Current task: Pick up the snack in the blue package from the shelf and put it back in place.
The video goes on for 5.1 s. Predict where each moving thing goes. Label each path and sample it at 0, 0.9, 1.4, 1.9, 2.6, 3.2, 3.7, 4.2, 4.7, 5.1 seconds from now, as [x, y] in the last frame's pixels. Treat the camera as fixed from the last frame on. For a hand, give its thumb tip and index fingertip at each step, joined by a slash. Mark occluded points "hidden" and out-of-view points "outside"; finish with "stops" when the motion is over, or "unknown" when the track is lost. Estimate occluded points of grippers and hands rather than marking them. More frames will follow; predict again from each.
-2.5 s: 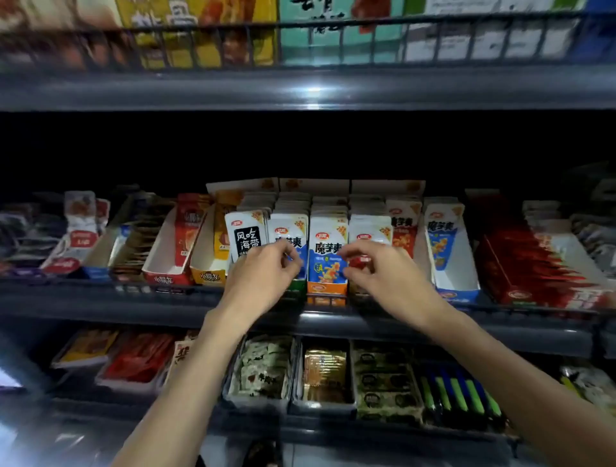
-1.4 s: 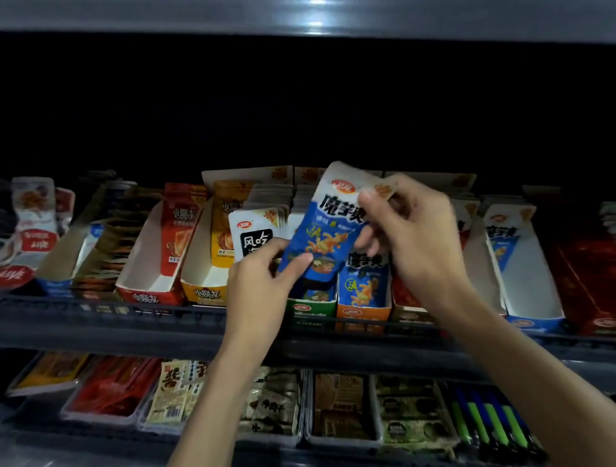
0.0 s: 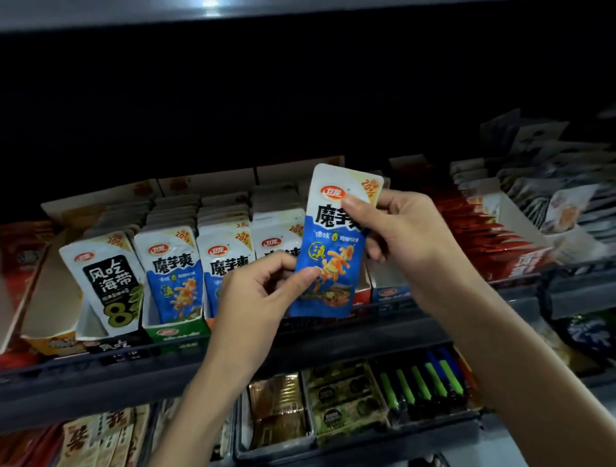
blue and white snack packet: [336, 241] [373, 225] [366, 217] [371, 218] [362, 218] stops
blue and white snack packet: [175, 274] [175, 274] [175, 274] [175, 274] [175, 274] [175, 274] [175, 274] [163, 271] [175, 278] [238, 268]
left hand: [320, 262]/[321, 277] [384, 282]/[386, 279] [386, 287]/[385, 283] [390, 289]/[385, 287] [283, 252]/[292, 249] [156, 274]/[140, 263] [152, 272]/[131, 245] [125, 252]/[118, 273] [131, 238]/[139, 260] [215, 264]/[207, 276]
right hand: [356, 196]/[349, 213] [388, 200]/[391, 190] [379, 229]/[365, 209] [370, 256]/[362, 237] [379, 213]/[360, 215] [175, 260]/[178, 218] [164, 259]/[162, 215] [168, 255]/[166, 214] [184, 246]/[186, 266] [247, 241]/[244, 252]

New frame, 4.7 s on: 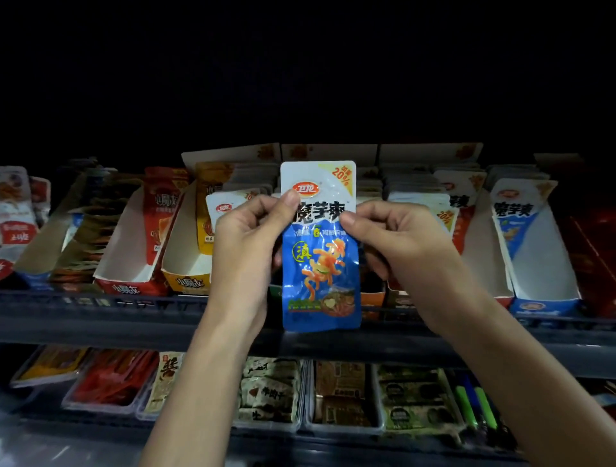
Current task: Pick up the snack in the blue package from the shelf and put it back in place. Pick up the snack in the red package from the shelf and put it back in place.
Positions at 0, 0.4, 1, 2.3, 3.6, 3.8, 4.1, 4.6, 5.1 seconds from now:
blue and white snack packet: [321, 246] [387, 247] outside [510, 220] [522, 218] stops
blue and white snack packet: hidden [320, 223] [320, 223] [320, 223] [320, 223] [307, 240] [296, 228] [350, 244] [427, 243]
left hand: [295, 197]/[299, 220] [374, 239]/[362, 250] [527, 298]/[538, 264] [489, 296]/[538, 284] [287, 221]/[284, 211] [298, 213]/[283, 211] [270, 205]/[267, 217] [324, 198]/[330, 218] [413, 255]/[392, 269]
right hand: [344, 215]/[346, 235] [412, 221]/[406, 232] outside [519, 258]/[507, 229] [337, 230]/[319, 216] [332, 235]/[316, 217] [342, 238]/[338, 222] [373, 214]/[374, 235] [450, 186]/[445, 231]

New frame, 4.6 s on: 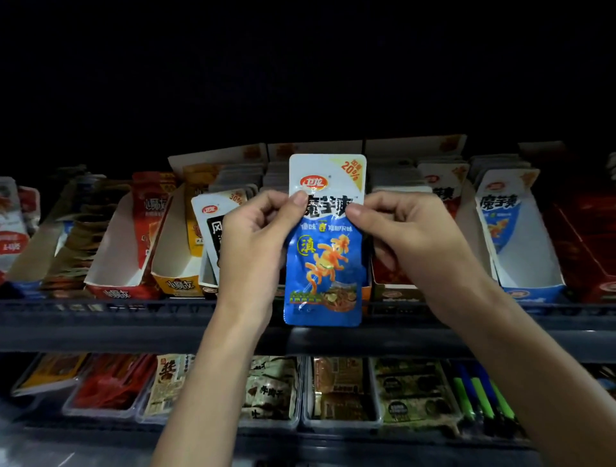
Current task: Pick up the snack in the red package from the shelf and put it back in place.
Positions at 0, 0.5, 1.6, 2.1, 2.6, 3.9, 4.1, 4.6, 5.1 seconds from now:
blue and white snack packet: [325, 239] [393, 235] [580, 179] [506, 220] [496, 217] [500, 212] stops
red and white snack packet: hidden [288, 230] [288, 230] [288, 230] [288, 230] [288, 230] [288, 230] [288, 230] [285, 246]
left hand: [302, 195]/[308, 215] [389, 248]/[372, 262] [525, 289]/[525, 264] [522, 288]/[519, 269] [523, 293]/[521, 272] [313, 204]/[328, 203] [267, 221]/[272, 221] [261, 231]/[257, 227] [267, 235]/[253, 225]
right hand: [351, 209]/[353, 230] [424, 178]/[423, 223] outside/[610, 160] [525, 198]/[522, 199] [513, 211]/[560, 180] [440, 199]/[428, 198] [362, 219]/[347, 211] [283, 217]/[287, 183] [280, 216]/[285, 199]

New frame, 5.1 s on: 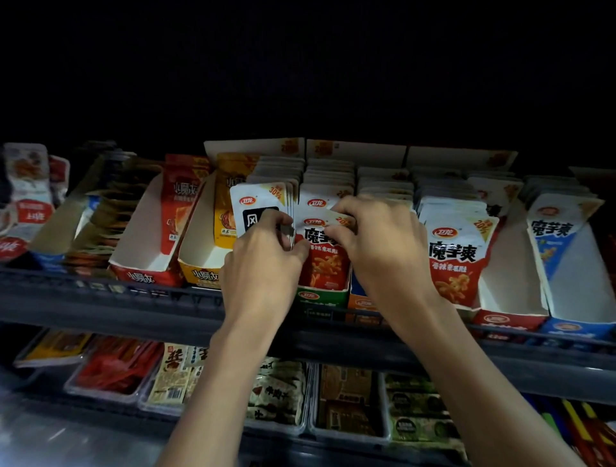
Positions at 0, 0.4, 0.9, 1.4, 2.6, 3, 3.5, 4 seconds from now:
red and white snack packet: [323, 248] [375, 184] [446, 233] [522, 250] [523, 232] [490, 240] [481, 231] [481, 230]
left hand: [306, 234]/[291, 222] [331, 205]/[331, 210] [430, 238]/[413, 267] [518, 255]/[486, 281] [507, 308]/[499, 299] stops
right hand: [324, 216]/[329, 199] [415, 140]/[407, 162] [495, 162]/[474, 182] [580, 197]/[560, 203] [548, 204]/[551, 210] [520, 214]/[517, 211] [507, 227]/[498, 218] [483, 243]/[478, 209]

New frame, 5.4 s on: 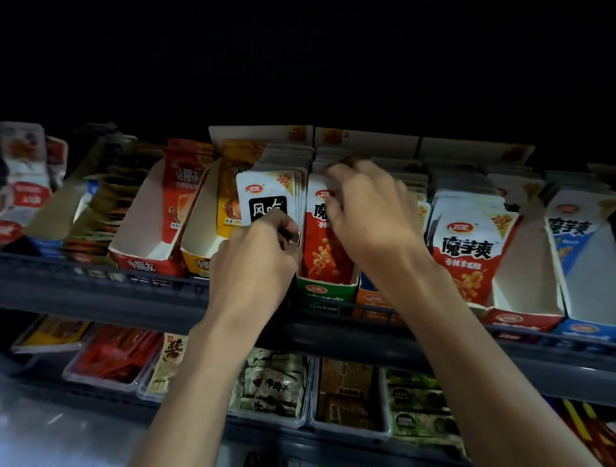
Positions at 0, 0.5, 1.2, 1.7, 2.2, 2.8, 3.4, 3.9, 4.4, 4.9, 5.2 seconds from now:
red and white snack packet: [325, 228] [334, 233] [429, 224] [525, 248] [576, 218] outside [506, 242] [503, 234] [492, 230] [497, 232] [520, 224]
left hand: [294, 237]/[298, 229] [318, 225]/[295, 202] [418, 218]/[411, 244] [527, 268]/[479, 279] [531, 256]/[516, 265] [527, 309]/[524, 295] [524, 314]/[515, 300] [525, 314]/[517, 299] [520, 313]/[512, 298] [525, 315]/[519, 297] [452, 237]/[467, 230]
right hand: [334, 188]/[330, 160] [339, 189]/[344, 185] [497, 136]/[490, 179] [598, 152]/[577, 182] outside outside [538, 214]/[532, 212] [540, 232]/[561, 191] [513, 233]/[513, 205] [526, 238]/[514, 221] [559, 193]/[538, 184]

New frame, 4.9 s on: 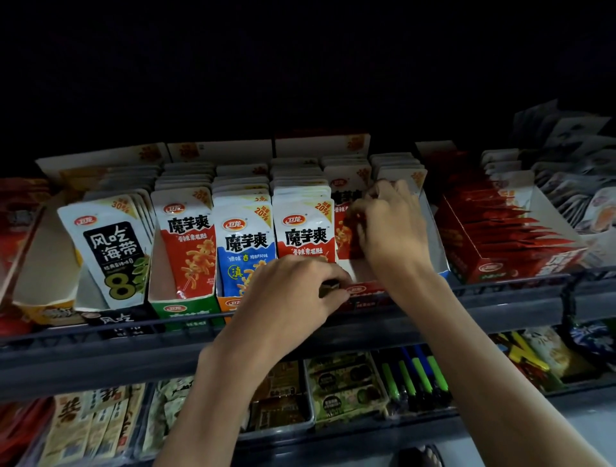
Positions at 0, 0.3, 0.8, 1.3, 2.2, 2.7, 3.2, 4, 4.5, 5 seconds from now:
red and white snack packet: [189, 243] [189, 243] [189, 243] [189, 243] [213, 188] [303, 208] [349, 209] [367, 185] [385, 179] [380, 178]
left hand: [354, 284]/[354, 269] [272, 230]/[286, 222] [128, 239]/[135, 228] [116, 253]/[126, 242] [168, 228]/[168, 221] [260, 248]/[252, 269] [336, 267]/[330, 248] [323, 239]/[319, 251] [352, 280]/[352, 258] [350, 280]/[353, 270]
right hand: [363, 215]/[355, 202] [351, 175]/[337, 170] [168, 230]/[160, 207] [148, 226]/[147, 194] [194, 137]/[200, 146] [326, 141]/[322, 159] [382, 142]/[376, 160] [392, 126]/[393, 141] [409, 127]/[415, 132] [406, 129]/[414, 127]

